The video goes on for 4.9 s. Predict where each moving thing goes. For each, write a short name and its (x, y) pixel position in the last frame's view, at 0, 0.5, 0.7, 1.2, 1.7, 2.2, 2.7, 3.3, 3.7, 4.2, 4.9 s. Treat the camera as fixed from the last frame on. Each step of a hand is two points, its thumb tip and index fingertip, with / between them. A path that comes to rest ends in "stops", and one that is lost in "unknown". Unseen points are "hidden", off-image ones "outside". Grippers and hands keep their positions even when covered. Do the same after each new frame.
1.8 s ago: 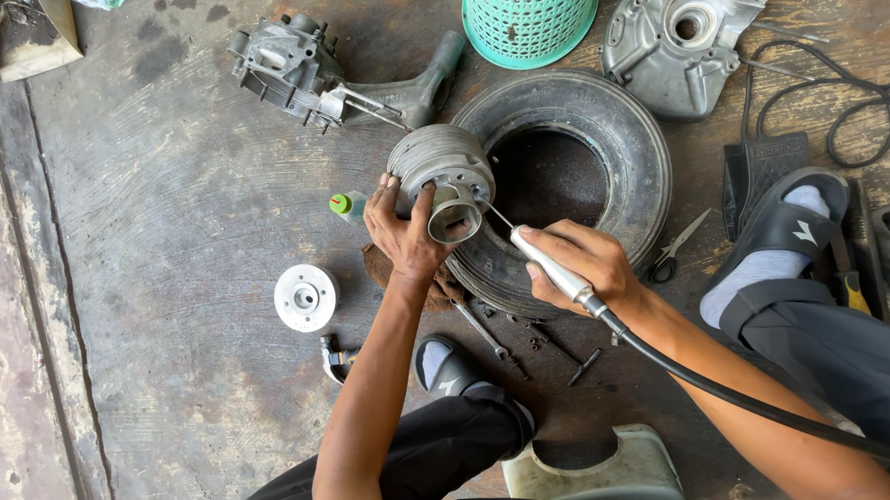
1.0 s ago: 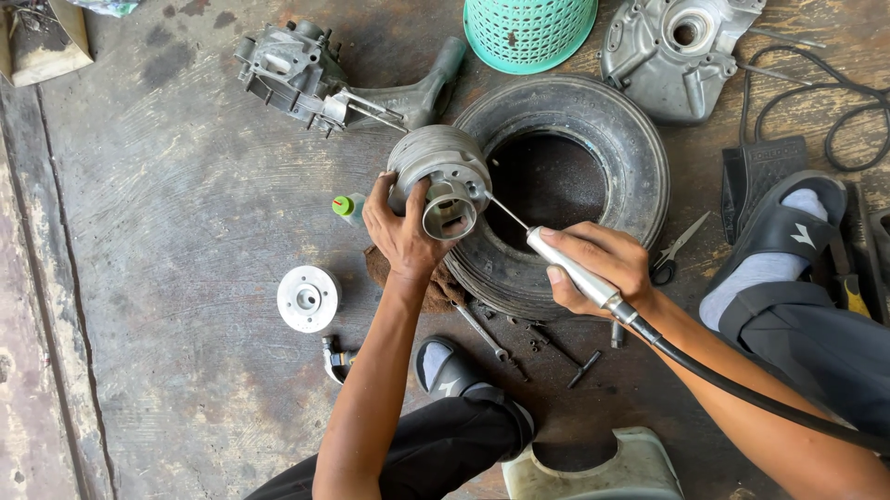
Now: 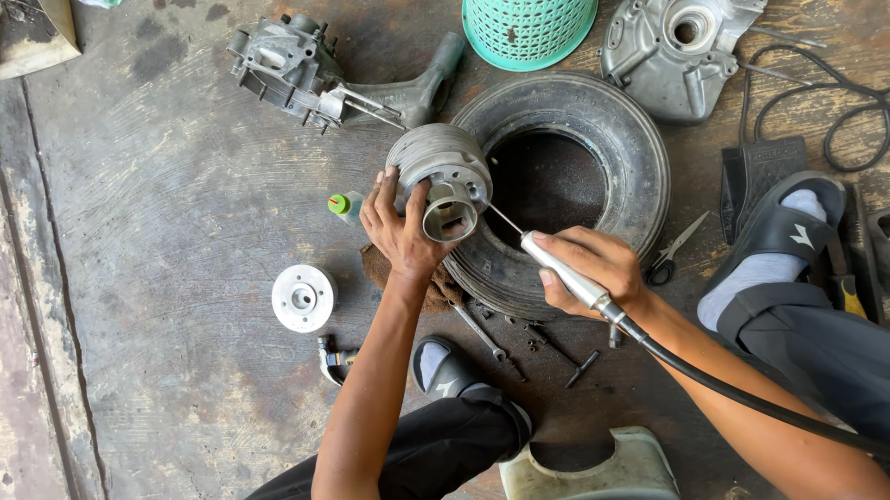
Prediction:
silver flex-shaft rotary grinder: (565, 271) (556, 268) (555, 267) (553, 266) (552, 267) (552, 267) (552, 267) (551, 266) (548, 265) (578, 283) (567, 283)
thin aluminium spacer plate with holes: (453, 192) (453, 192) (454, 193) (453, 191) (454, 193) (454, 192) (453, 192) (454, 192) (453, 193) (455, 207) (459, 213)
left hand: (476, 221)/(427, 182) (473, 222)/(426, 182) (474, 219)/(427, 182) (474, 218)/(425, 182) (474, 217)/(427, 183) (475, 217)/(427, 182) (474, 217)/(426, 183) (474, 219)/(426, 183) (474, 222)/(426, 183) (480, 238)/(437, 192) (476, 240)/(445, 204)
right hand: (549, 270)/(535, 239) (541, 271)/(527, 238) (540, 271)/(526, 236) (539, 271)/(525, 236) (537, 270)/(523, 236) (537, 270)/(523, 236) (537, 270)/(523, 236) (536, 269)/(522, 235) (534, 269)/(519, 234) (563, 284)/(546, 250) (552, 282)/(533, 250)

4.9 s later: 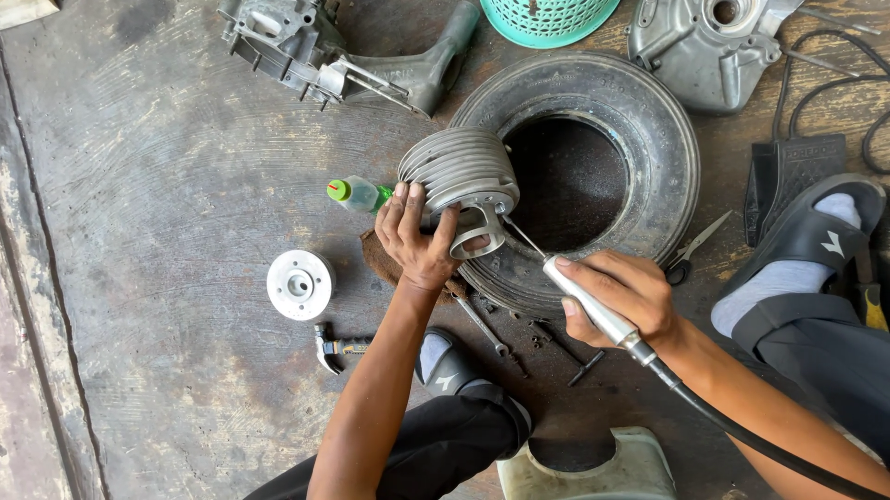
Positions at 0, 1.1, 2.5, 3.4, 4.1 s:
finned metal engine cylinder: (459, 185) (458, 184) (452, 169) (468, 207) (465, 204)
silver flex-shaft rotary grinder: (591, 301) (582, 295) (642, 254) (573, 203) (567, 192)
left hand: (490, 243)/(458, 203) (492, 243)/(458, 204) (492, 233)/(443, 186) (512, 249)/(442, 211) (502, 260)/(432, 182)
right hand: (574, 299)/(555, 263) (565, 293)/(550, 261) (626, 249)/(618, 206) (554, 193)/(553, 170) (548, 183)/(547, 162)

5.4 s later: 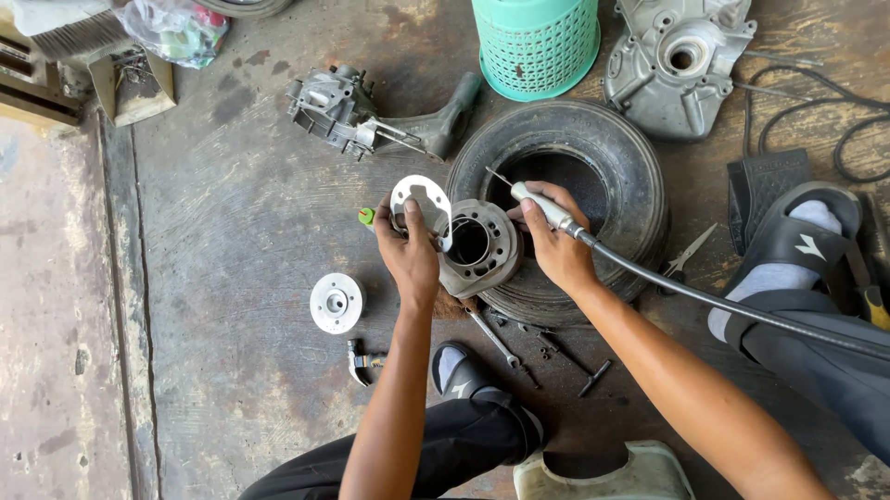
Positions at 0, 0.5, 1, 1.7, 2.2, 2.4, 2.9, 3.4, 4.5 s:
finned metal engine cylinder: (478, 247) (478, 247) (478, 247) (478, 247) (478, 247) (478, 247) (478, 247) (460, 243) (489, 248)
silver flex-shaft rotary grinder: (547, 207) (511, 209) (512, 207) (513, 204) (516, 209) (506, 213) (507, 211) (602, 203) (610, 216)
thin aluminium spacer plate with holes: (421, 212) (428, 248) (437, 246) (431, 246) (419, 245) (417, 251) (417, 242) (427, 240) (472, 252)
left hand: (407, 202)/(391, 196) (410, 236)/(395, 235) (411, 239)/(406, 226) (399, 241)/(406, 232) (385, 238)/(401, 243) (385, 240)/(396, 251) (418, 242)/(407, 254) (425, 249)/(404, 258) (459, 254)/(449, 255)
right hand: (527, 198)/(527, 182) (491, 201)/(490, 188) (496, 202)/(493, 187) (494, 199)/(494, 185) (501, 200)/(499, 189) (492, 204)/(489, 192) (493, 202)/(490, 191) (600, 189)/(594, 206) (549, 214)/(543, 216)

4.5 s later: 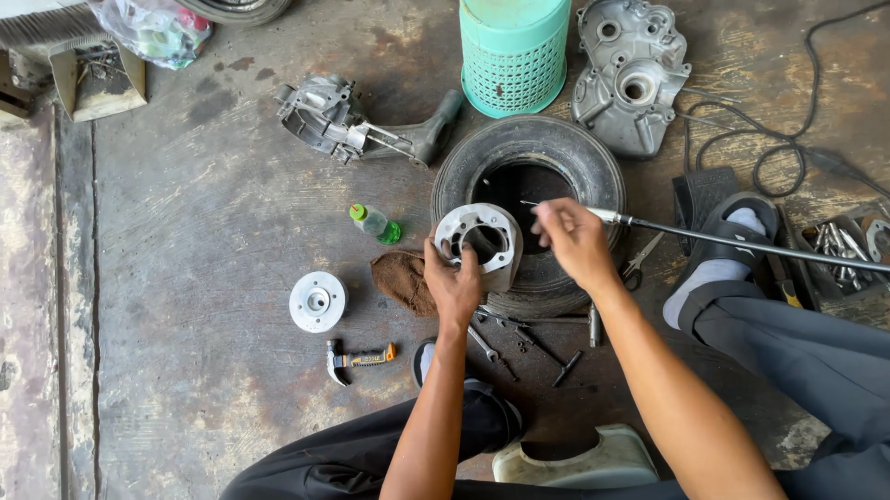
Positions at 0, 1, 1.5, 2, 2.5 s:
thin aluminium spacer plate with holes: (476, 239) (494, 242) stops
left hand: (463, 240)/(454, 241) (489, 254)/(460, 231) (485, 258)/(469, 243) (487, 254)/(476, 252) (484, 257)/(476, 254)
right hand: (542, 209)/(536, 212) (529, 231)/(531, 237) (524, 227)/(525, 234) stops

